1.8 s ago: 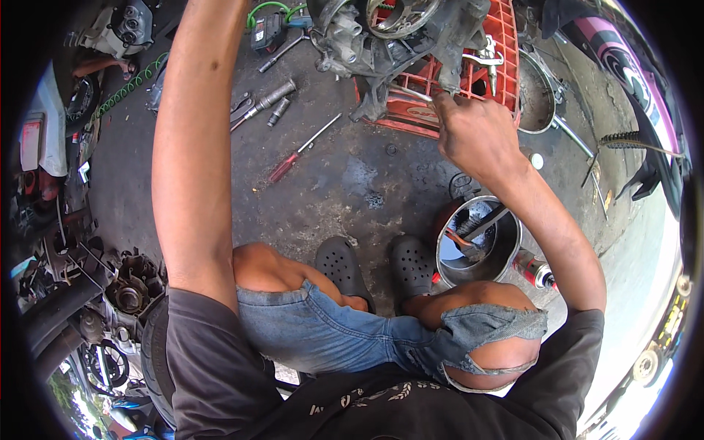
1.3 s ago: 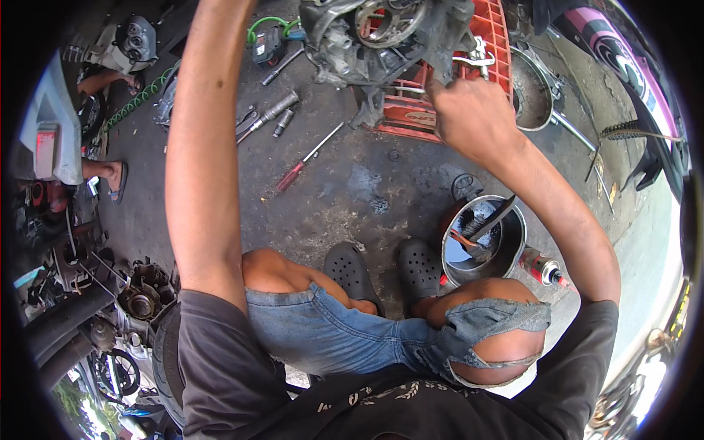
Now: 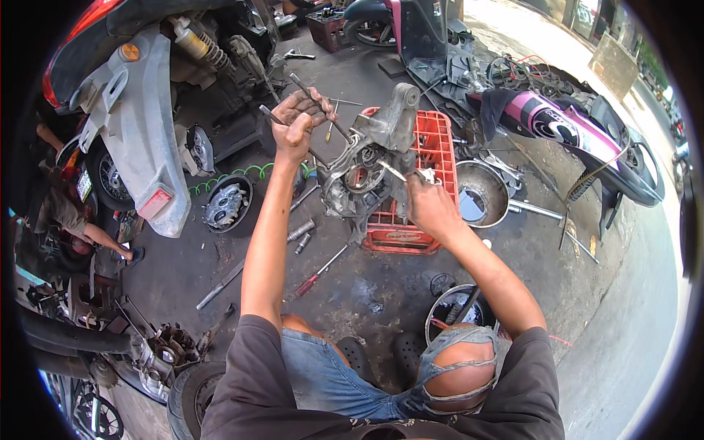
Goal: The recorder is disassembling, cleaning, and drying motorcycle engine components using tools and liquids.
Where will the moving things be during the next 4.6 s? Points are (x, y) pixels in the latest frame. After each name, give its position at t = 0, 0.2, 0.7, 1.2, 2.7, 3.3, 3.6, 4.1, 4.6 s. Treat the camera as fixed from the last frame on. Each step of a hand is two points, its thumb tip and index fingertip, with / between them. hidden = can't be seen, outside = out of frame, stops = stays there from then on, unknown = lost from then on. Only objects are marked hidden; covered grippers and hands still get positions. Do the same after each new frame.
small thin cleaning brush: (394, 172) (396, 161) (416, 183) (409, 193) (428, 200) (415, 202) (411, 144) (441, 134) (492, 302)
left hand: (307, 118)/(318, 96) (312, 121)/(323, 99) (312, 119)/(323, 98) (309, 116)/(320, 94) (305, 121)/(318, 98) (307, 120)/(321, 98) (305, 118)/(318, 96) (309, 126)/(322, 106) (342, 82)/(356, 66)
right hand: (412, 190)/(414, 182) (409, 184)/(411, 173) (431, 205)/(432, 198) (425, 204)/(426, 197) (441, 212)/(444, 211) (430, 217)/(433, 219) (430, 161)/(431, 155) (453, 151)/(455, 151) (501, 311)/(504, 308)

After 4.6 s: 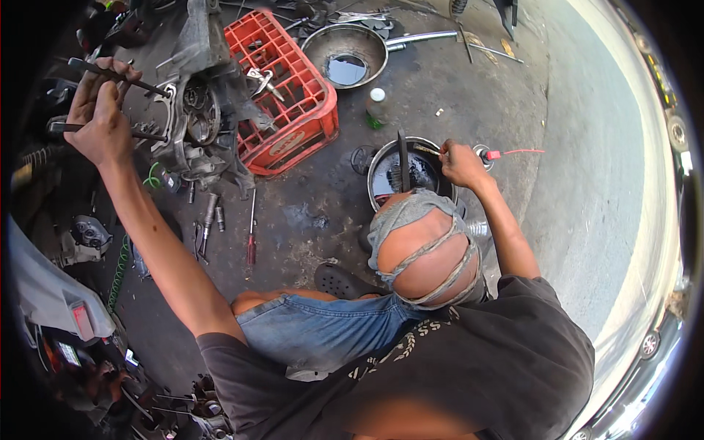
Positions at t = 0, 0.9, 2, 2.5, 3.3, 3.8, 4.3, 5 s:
grey engine crankcase half with long studs: (198, 108) (200, 99) (203, 118) (151, 179) (111, 218) (107, 237) (202, 179) (224, 111)
small thin cleaning brush: (429, 151) (439, 196) hidden hidden hidden hidden hidden hidden
metal air blow gun with green coiled hose: (262, 81) (262, 81) (262, 81) (272, 99) (234, 77) outside outside outside
red plastic crate: (275, 93) (275, 93) (275, 93) (275, 93) (275, 93) (275, 93) (259, 56) (269, 105)
left hand: (109, 79)/(111, 55) (105, 71)/(111, 44) (114, 104)/(118, 88) (81, 141)/(82, 109) (33, 211)/(29, 187) (37, 232)/(25, 198) (131, 82)/(129, 59) (170, 28)/(172, 21)
right hand: (445, 154)/(446, 150) (401, 143)/(419, 110) (318, 158)/(307, 155) (239, 86)/(223, 82) (225, 83)/(242, 77) unknown

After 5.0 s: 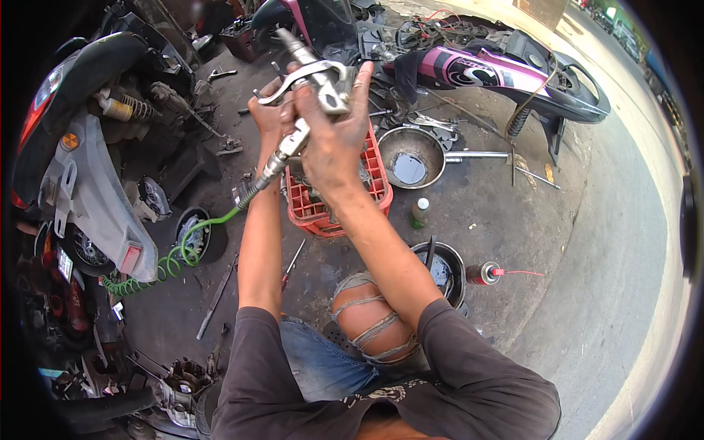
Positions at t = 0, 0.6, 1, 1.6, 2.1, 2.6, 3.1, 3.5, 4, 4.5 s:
grey engine crankcase half with long studs: (308, 176) (320, 159) (328, 166) (331, 173) (330, 174) (340, 172) (341, 168) (335, 168) (353, 167) (308, 171)
metal air blow gun with green coiled hose: (319, 99) (359, 234) (354, 230) (352, 222) (377, 189) (381, 190) (372, 208) (365, 216) (390, 230) (373, 224)
left hand: (288, 91)/(290, 84) (296, 111)/(303, 96) (316, 118)/(325, 105) (320, 118)/(328, 104) (326, 116)/(330, 99) (326, 132)/(338, 112) (313, 123)/(322, 103) (307, 120)/(318, 105) (321, 154)/(342, 132) (229, 121)/(241, 92)
right hand: (310, 91)/(320, 63) (357, 213)/(352, 210) (348, 211)/(341, 208) (348, 201)/(345, 197) (370, 179)/(365, 173) (370, 186)/(365, 178) (368, 194)/(365, 191) (366, 203)/(359, 200) (380, 228)/(375, 219) (364, 221)/(357, 215)

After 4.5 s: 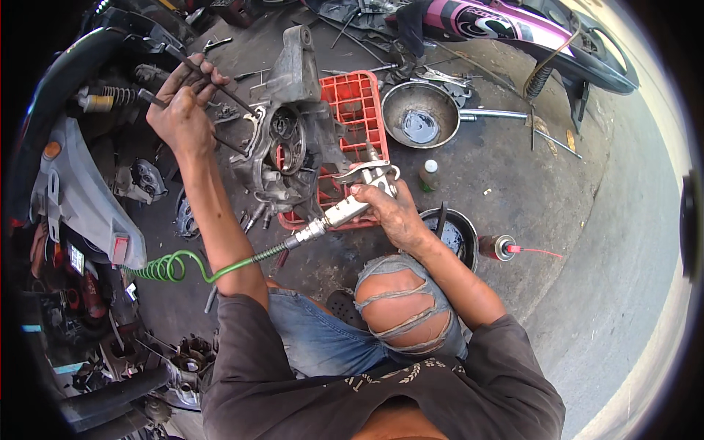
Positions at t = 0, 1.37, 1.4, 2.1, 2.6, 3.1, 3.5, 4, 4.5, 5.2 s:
grey engine crankcase half with long studs: (286, 134) (324, 117) (324, 118) (329, 112) (328, 111) (323, 116) (314, 120) stops
metal air blow gun with green coiled hose: (368, 189) (342, 199) (340, 202) (331, 129) (351, 95) (383, 38) (396, 17) (402, 85) (399, 94) (391, 98)
left hand: (189, 92)/(199, 58) (263, 69)/(270, 41) (263, 69)/(270, 40) (283, 68)/(288, 49) (281, 67)/(283, 49) (274, 76)/(273, 63) (265, 78)/(263, 69) (250, 90)/(251, 79) (246, 87)/(247, 76) (237, 85)/(244, 72)
right hand: (354, 188)/(348, 180) (354, 176)/(355, 183) (352, 177)/(352, 182) (352, 95)/(350, 102) (374, 59)/(362, 59) unknown

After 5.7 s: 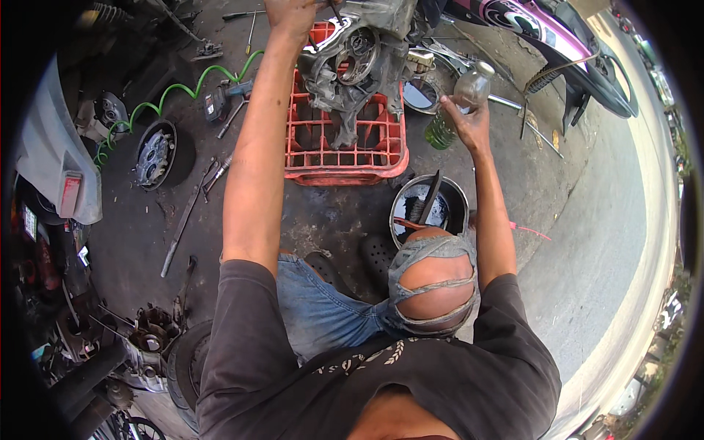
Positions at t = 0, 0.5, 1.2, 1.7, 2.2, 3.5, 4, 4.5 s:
clear plastic bottle of green liquid: (458, 107) (447, 122) (424, 109) (448, 127) (452, 132) (476, 76) (440, 107) (430, 115)
right hand: (444, 101)/(459, 93) (424, 91)/(430, 103) (402, 75)/(398, 90) (413, 97)/(426, 113) (420, 111)/(443, 110) (434, 53)/(466, 30) (395, 89)/(424, 59) (388, 99)/(404, 68)

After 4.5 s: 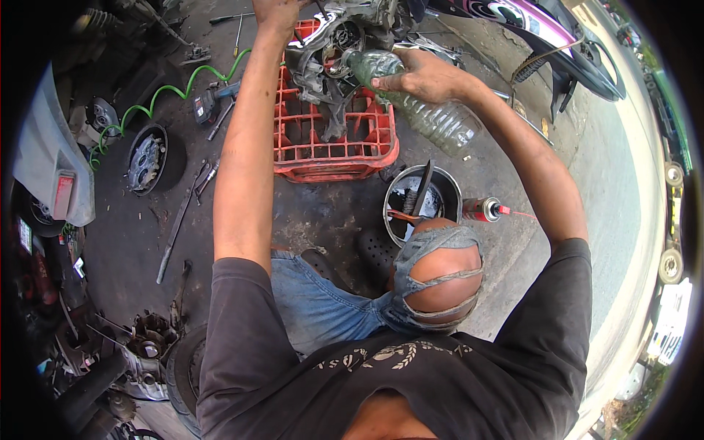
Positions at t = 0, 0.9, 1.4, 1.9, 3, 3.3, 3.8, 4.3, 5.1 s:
grey engine crankcase half with long studs: (339, 49) (344, 52) (334, 49) (320, 52) (330, 53) (329, 50) (339, 51) (356, 66) (382, 75)
clear plastic bottle of green liquid: (416, 101) (426, 121) (431, 55) (404, 67) (405, 74) (406, 78) (425, 98) (435, 113) (423, 124)
left hand: outside outside outside outside outside outside outside (315, 28)/outside (349, 40)/(384, 9)
right hand: (373, 88)/(388, 59) (414, 127)/(418, 114) (415, 53)/(420, 38) (387, 59)/(394, 42) (368, 67)/(382, 54) (378, 84)/(400, 67) (412, 101)/(427, 84) (420, 105)/(422, 88) (406, 113)/(404, 110)

